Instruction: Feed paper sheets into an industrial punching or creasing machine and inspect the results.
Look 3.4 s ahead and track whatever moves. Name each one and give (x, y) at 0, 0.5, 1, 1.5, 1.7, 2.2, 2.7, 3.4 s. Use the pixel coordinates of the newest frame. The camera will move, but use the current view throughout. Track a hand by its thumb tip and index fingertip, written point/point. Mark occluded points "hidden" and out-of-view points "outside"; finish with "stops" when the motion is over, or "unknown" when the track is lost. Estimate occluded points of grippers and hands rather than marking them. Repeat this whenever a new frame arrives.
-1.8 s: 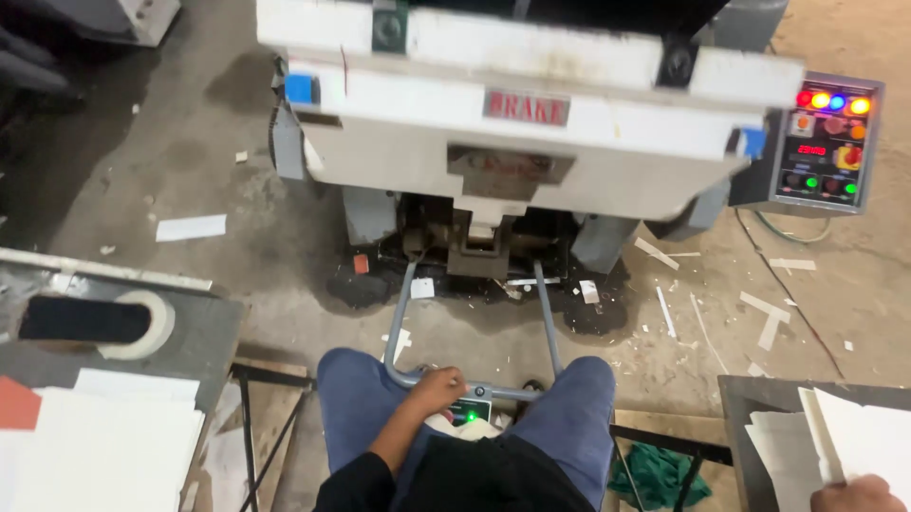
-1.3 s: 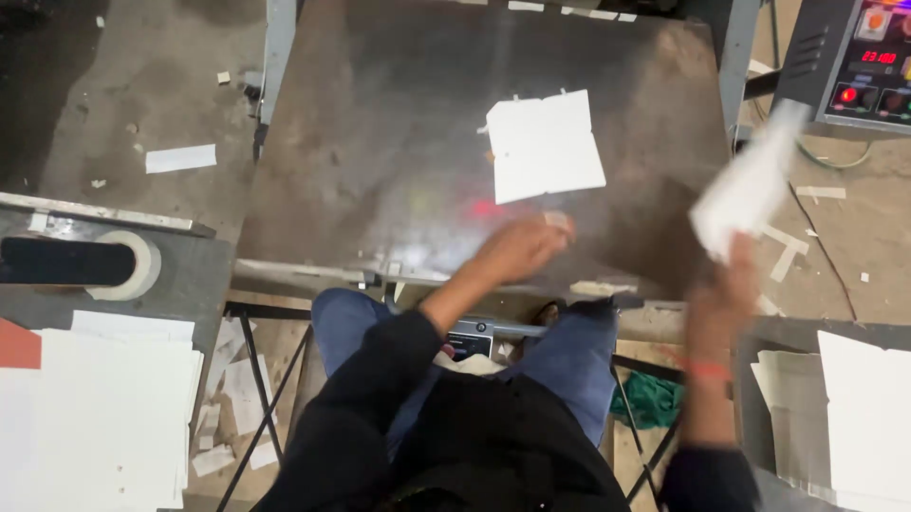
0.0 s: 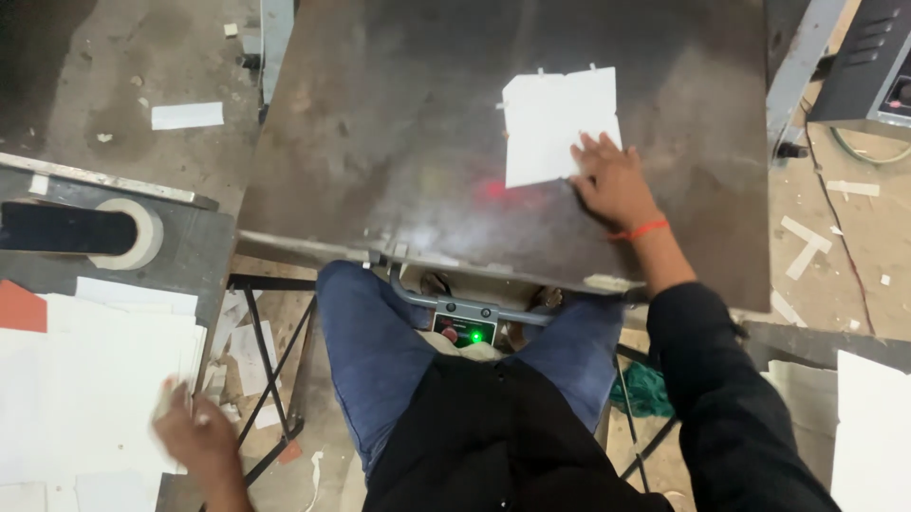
white die-cut paper sheet: (117, 391) (161, 403) (161, 403) (161, 403) (161, 403) (161, 403) (161, 403) hidden
white die-cut paper sheet: (561, 125) hidden hidden hidden hidden (586, 141) (369, 264) (130, 381)
white die-cut paper sheet: (874, 434) (874, 434) outside outside outside (709, 169) (571, 154) (565, 137)
left hand: (208, 394)/(194, 392) (449, 316)/(449, 303) (446, 297)/(443, 297) (443, 302)/(444, 299) (461, 307)/(462, 302) (586, 214)/(580, 184) (330, 325)/(341, 299) (210, 396)/(192, 391)
right hand: (575, 176)/(575, 147) (636, 231)/(636, 228) (856, 459)/outside (873, 462)/(879, 455) (886, 487)/(894, 464) (704, 257)/(708, 220) (587, 201)/(569, 190) (583, 188)/(570, 172)

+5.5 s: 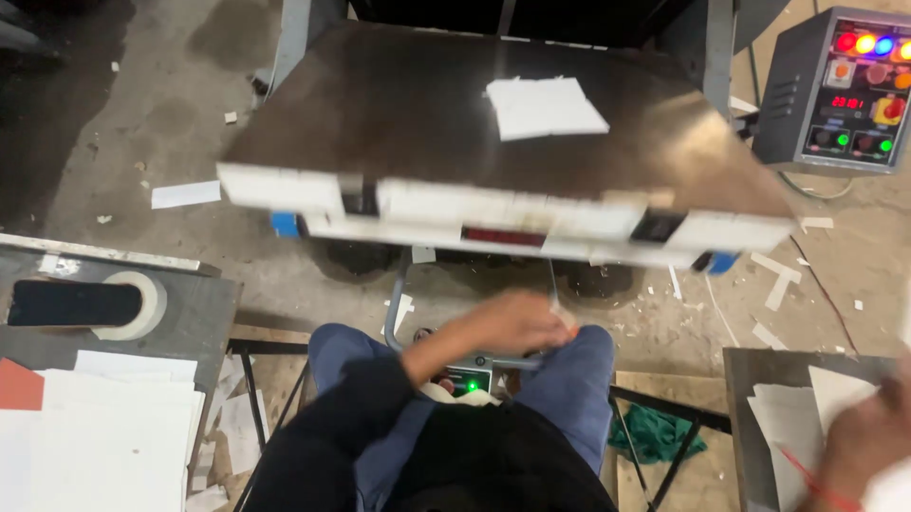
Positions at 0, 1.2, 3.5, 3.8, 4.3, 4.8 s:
white die-cut paper sheet: (545, 108) (97, 437) (141, 423) stops
white die-cut paper sheet: hidden (522, 193) (564, 88) (564, 88) (555, 187) (559, 299)
left hand: (558, 329)/(564, 327) (167, 487)/(143, 480) (456, 346)/(443, 345) (456, 341)/(443, 342) (558, 292)/(550, 250) (509, 366)/(522, 342)
right hand: (842, 361)/(845, 329) (537, 231)/(523, 222) unknown

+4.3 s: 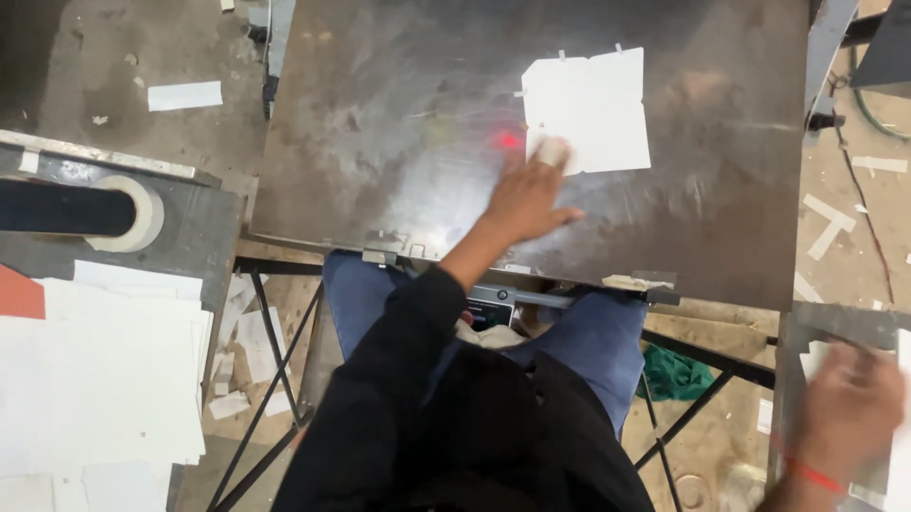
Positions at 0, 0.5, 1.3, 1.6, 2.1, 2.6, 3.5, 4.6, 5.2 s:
white die-cut paper sheet: (587, 114) (579, 241) (659, 193) (653, 194) (614, 193) (589, 193) (588, 190) (580, 197) (581, 200)
left hand: (585, 239)/(579, 190) (525, 315)/(541, 292) (541, 280)/(553, 300) (549, 293)/(558, 301) (555, 307)/(565, 311) (560, 313)/(562, 313) stops
right hand: (812, 350)/(819, 356) (587, 282)/(581, 265) (647, 290)/(648, 277) (652, 283)/(653, 271) (677, 250)/(675, 262) (675, 224)/(676, 261) (684, 227)/(680, 258) (683, 228)/(662, 241) (684, 229)/(664, 244)

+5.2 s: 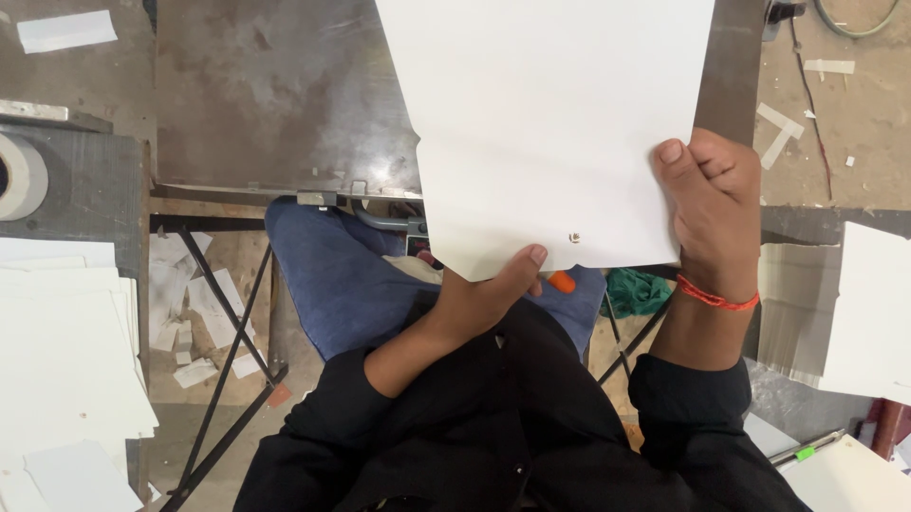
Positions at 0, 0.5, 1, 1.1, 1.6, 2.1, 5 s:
white die-cut paper sheet: (548, 125) (642, 71) outside outside outside outside (50, 378)
white die-cut paper sheet: (871, 316) (871, 316) (871, 316) (871, 316) (871, 316) (871, 316) (825, 290)
left hand: (538, 252)/(541, 250) (514, 172)/(519, 181) (544, 62)/(549, 81) (549, 45)/(555, 83) (531, 72)/(539, 111) (528, 81)/(532, 121) (162, 354)/(165, 349)
right hand: (669, 139)/(646, 160) (686, 144)/(661, 167) (715, 160)/(686, 153) (701, 164)/(675, 151) (681, 170)/(665, 164) (673, 174)/(656, 169) (833, 214)/(836, 207)

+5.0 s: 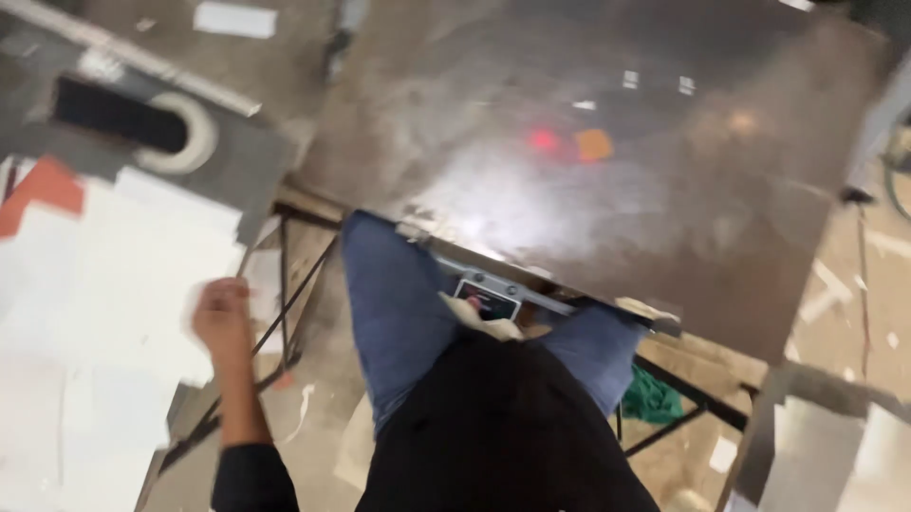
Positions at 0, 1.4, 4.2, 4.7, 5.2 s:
white die-cut paper sheet: (883, 466) (651, 105) outside (582, 202) (193, 195)
white die-cut paper sheet: hidden (888, 444) outside (655, 146) (646, 128)
left hand: (241, 288)/(244, 285) (486, 300)/(498, 286) (555, 279)/(551, 276) (556, 263)/(577, 209) (209, 276)/(200, 240)
right hand: (899, 398)/(903, 392) (642, 173)/(635, 161) (893, 470)/outside (641, 204)/(635, 173) (636, 187)/(621, 171)

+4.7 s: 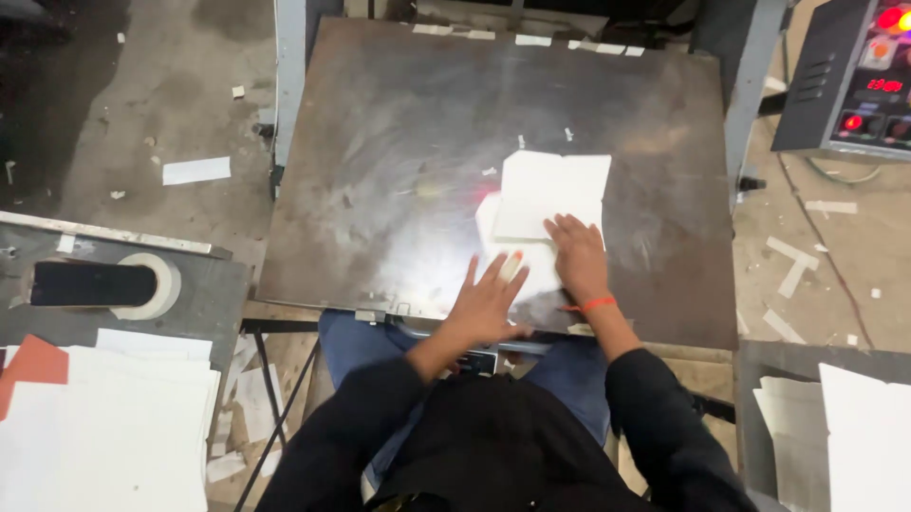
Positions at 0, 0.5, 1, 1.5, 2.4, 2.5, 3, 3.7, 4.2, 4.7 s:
white die-cut paper sheet: (512, 259) (157, 369) (133, 431) (133, 431) (133, 431) (133, 431) (133, 431) (133, 431) hidden hidden
white die-cut paper sheet: (552, 196) (539, 185) (532, 184) (568, 55) (568, 55) (568, 55) (568, 55) (466, 286) (119, 428) (125, 435)
white die-cut paper sheet: (871, 438) (871, 438) (871, 438) (871, 438) (860, 429) (871, 423) outside (536, 185) (534, 183) (542, 161)
left hand: (516, 316)/(517, 263) (195, 436)/(179, 404) (271, 407)/(255, 393) (438, 331)/(436, 326) (435, 331)/(432, 332) (429, 324)/(425, 325) (524, 333)/(525, 328) (430, 345)/(441, 311) (183, 460)/(163, 445) (272, 357)/(265, 346)
right hand: (571, 241)/(555, 217) (561, 228)/(544, 219) (542, 231)/(540, 204) (594, 161)/(598, 141) (850, 449)/(863, 451) (852, 451)/(862, 452) (851, 383)/(854, 356) (551, 229)/(535, 217) (554, 226)/(538, 217) (529, 196)/(536, 165)

